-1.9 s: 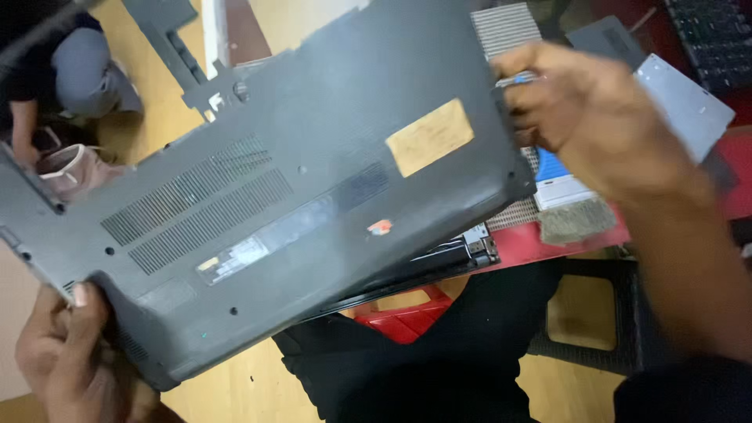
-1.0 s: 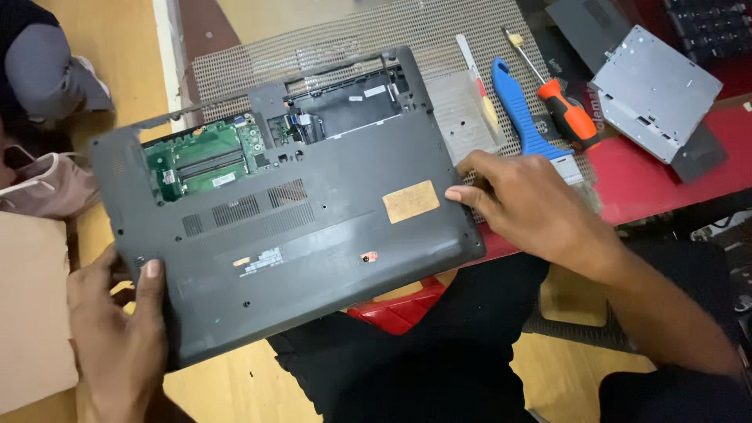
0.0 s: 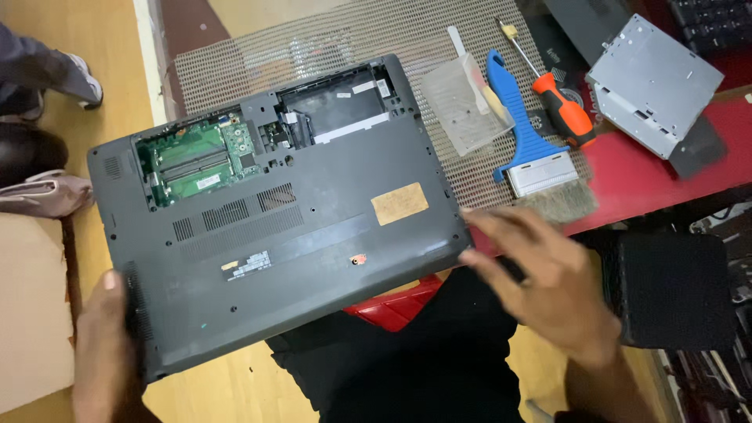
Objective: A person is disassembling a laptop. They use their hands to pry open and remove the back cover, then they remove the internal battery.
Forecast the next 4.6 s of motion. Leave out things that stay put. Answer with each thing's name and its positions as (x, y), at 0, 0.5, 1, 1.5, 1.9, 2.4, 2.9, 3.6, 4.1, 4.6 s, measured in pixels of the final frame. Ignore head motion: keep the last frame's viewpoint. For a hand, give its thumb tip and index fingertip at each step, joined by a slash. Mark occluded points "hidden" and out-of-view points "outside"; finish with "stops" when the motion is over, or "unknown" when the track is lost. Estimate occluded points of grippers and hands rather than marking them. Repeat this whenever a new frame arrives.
dark gray laptop bottom cover: (280, 220) (280, 222) (279, 217) (281, 212) (274, 217) (262, 216) (281, 217) (301, 210) (280, 197) (285, 197)
laptop body with green motherboard: (280, 217) (280, 219) (280, 216) (285, 215) (282, 219) (279, 214) (285, 214) (299, 208) (277, 195) (281, 196)
left hand: (110, 281)/(149, 274) (149, 288)/(173, 281) (288, 312)/(261, 239) (337, 320)/(263, 234) (334, 315)/(263, 225) (253, 300)/(227, 235) (110, 234)/(137, 255) (118, 133)/(134, 165) (37, 80)/(67, 118) (92, 191)/(140, 227)
right hand: (462, 264)/(465, 218) (456, 245)/(449, 192) (410, 197)/(392, 98) (421, 185)/(373, 77) (367, 220)/(273, 94) (274, 163)/(223, 105) (253, 125)/(248, 114) (233, 113)/(258, 113) (173, 66)/(235, 88) (206, 78)/(251, 93)

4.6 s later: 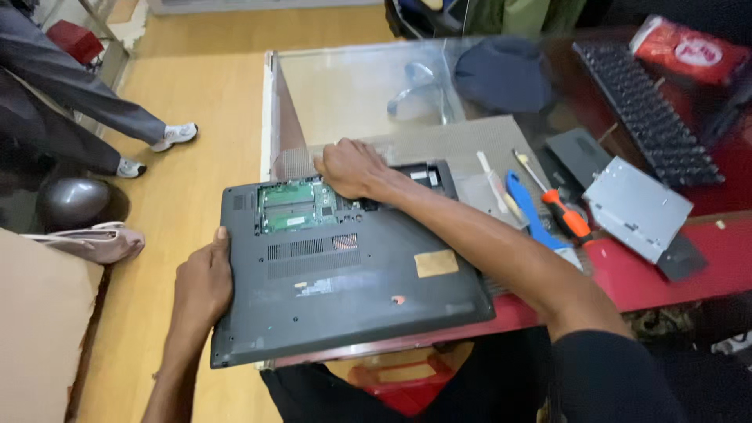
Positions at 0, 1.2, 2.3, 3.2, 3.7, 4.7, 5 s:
dark gray laptop bottom cover: (347, 258) (339, 267) (332, 266) (341, 262) (352, 267) (358, 268) (359, 265)
laptop body with green motherboard: (347, 256) (339, 265) (332, 266) (341, 262) (352, 267) (358, 268) (359, 265)
right hand: (315, 168)/(337, 181) (324, 160)/(328, 178) (390, 356)/(378, 324) (310, 378)/(292, 353) (472, 324)/(443, 303) (450, 330)/(432, 311) (449, 327)/(435, 310)

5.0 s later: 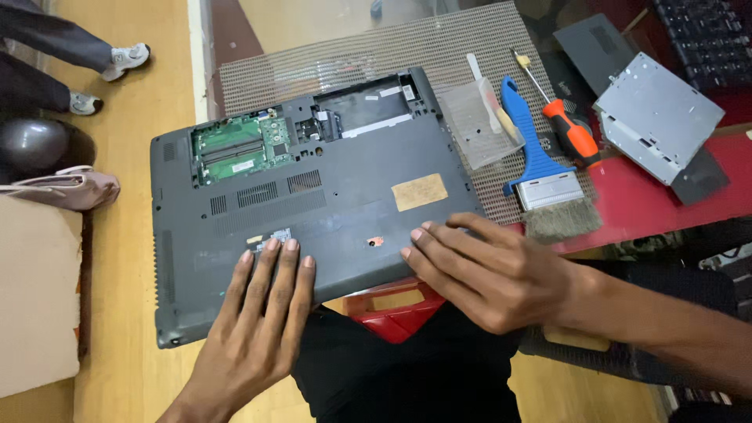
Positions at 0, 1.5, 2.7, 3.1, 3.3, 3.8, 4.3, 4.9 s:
dark gray laptop bottom cover: (311, 206) (266, 180) (286, 169) (290, 170) (280, 174) (272, 199) (288, 201) (298, 198)
laptop body with green motherboard: (311, 206) (266, 182) (286, 171) (291, 172) (280, 177) (272, 199) (288, 201) (298, 198)
left hand: (298, 309)/(310, 265) (202, 270)/(215, 237) (189, 302)/(106, 270) (203, 295)/(124, 270) (204, 300)/(128, 276) (206, 323)/(185, 303) (153, 300)/(198, 292) (158, 301)/(184, 301)
right hand: (423, 276)/(407, 256) (350, 229)/(328, 200) (479, 167)/(458, 155) (470, 190)/(462, 151) (368, 261)/(377, 199) (233, 319)/(206, 290) (231, 344)/(208, 312) (225, 101)/(233, 70)

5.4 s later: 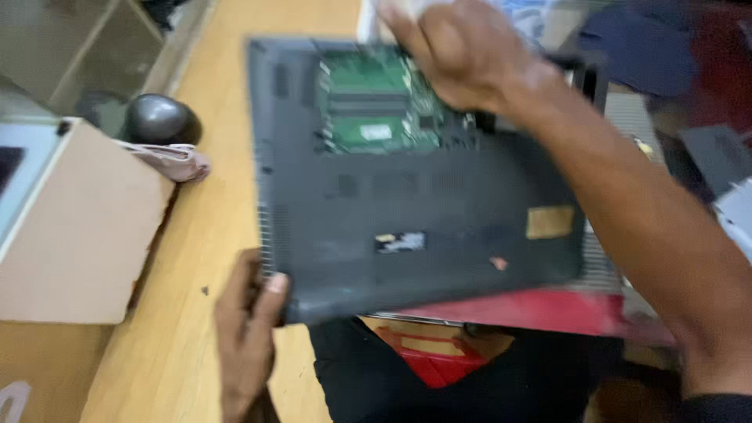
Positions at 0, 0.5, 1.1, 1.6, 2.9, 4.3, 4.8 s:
dark gray laptop bottom cover: (421, 186) (411, 138) (387, 177) (395, 162) (424, 226) (424, 239) (424, 238)
laptop body with green motherboard: (421, 183) (412, 131) (389, 161) (396, 148) (424, 224) (424, 237) (424, 236)
left hand: (275, 278)/(281, 270) (209, 174)/(245, 191) (256, 211)/(234, 169) (270, 192)/(251, 177) (275, 235)/(286, 239) (306, 223)/(284, 257) (322, 205)/(325, 216)
right hand: (390, 32)/(392, 34) outside/(407, 35) (598, 197)/(643, 89) (606, 154)/(677, 67) (565, 176)/(552, 105) (444, 153)/(443, 152) (425, 163)/(444, 155)

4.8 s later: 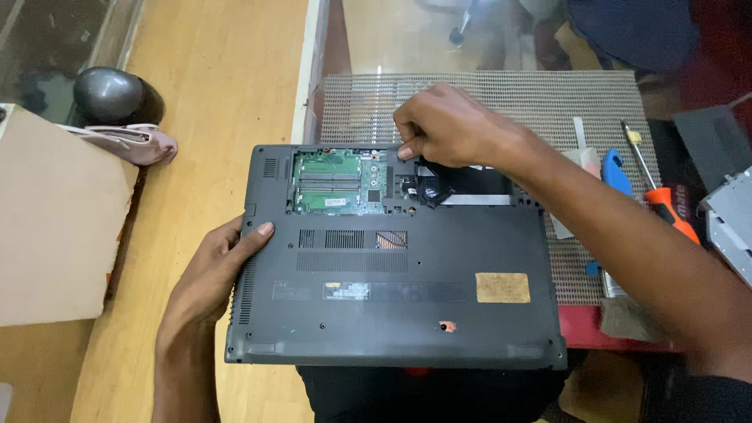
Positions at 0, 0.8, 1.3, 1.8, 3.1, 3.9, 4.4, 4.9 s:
dark gray laptop bottom cover: (397, 253) (395, 257) (394, 257) (393, 248) (391, 254) (399, 233) (410, 211) (399, 238)
left hand: (277, 227)/(284, 235) (316, 189)/(311, 143) (372, 160)/(394, 157) (369, 269)/(364, 191) unknown
right hand: (398, 164)/(420, 154) (450, 156)/(449, 153) (436, 150)/(423, 157) (459, 267)/(436, 207) (512, 371)/(528, 302) (590, 335)/(575, 296) (412, 279)/(418, 192) (421, 308)/(406, 262)

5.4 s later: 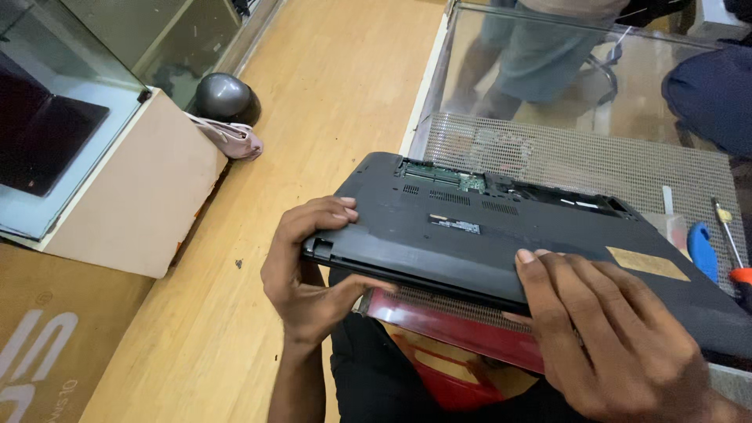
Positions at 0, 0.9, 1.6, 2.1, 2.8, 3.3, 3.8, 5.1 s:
dark gray laptop bottom cover: (511, 235) (509, 232) (507, 242) (503, 237) (485, 261) (474, 264) (476, 262) (463, 273)
laptop body with green motherboard: (511, 240) (509, 237) (507, 244) (503, 239) (485, 261) (474, 264) (476, 262) (463, 273)
left hand: (384, 285)/(341, 226) (406, 297)/(402, 249) (416, 292)/(434, 263) (408, 293)/(430, 260) (398, 335)/(419, 311) (396, 341)/(416, 316) (404, 344)/(416, 318) (404, 171)/(393, 162)
right hand: (543, 311)/(525, 261) (514, 317)/(500, 273) (479, 327)/(482, 272) (546, 352)/(562, 289) (545, 388)/(556, 344) (530, 373)/(511, 339) (515, 377)/(512, 347) (593, 331)/(613, 334)

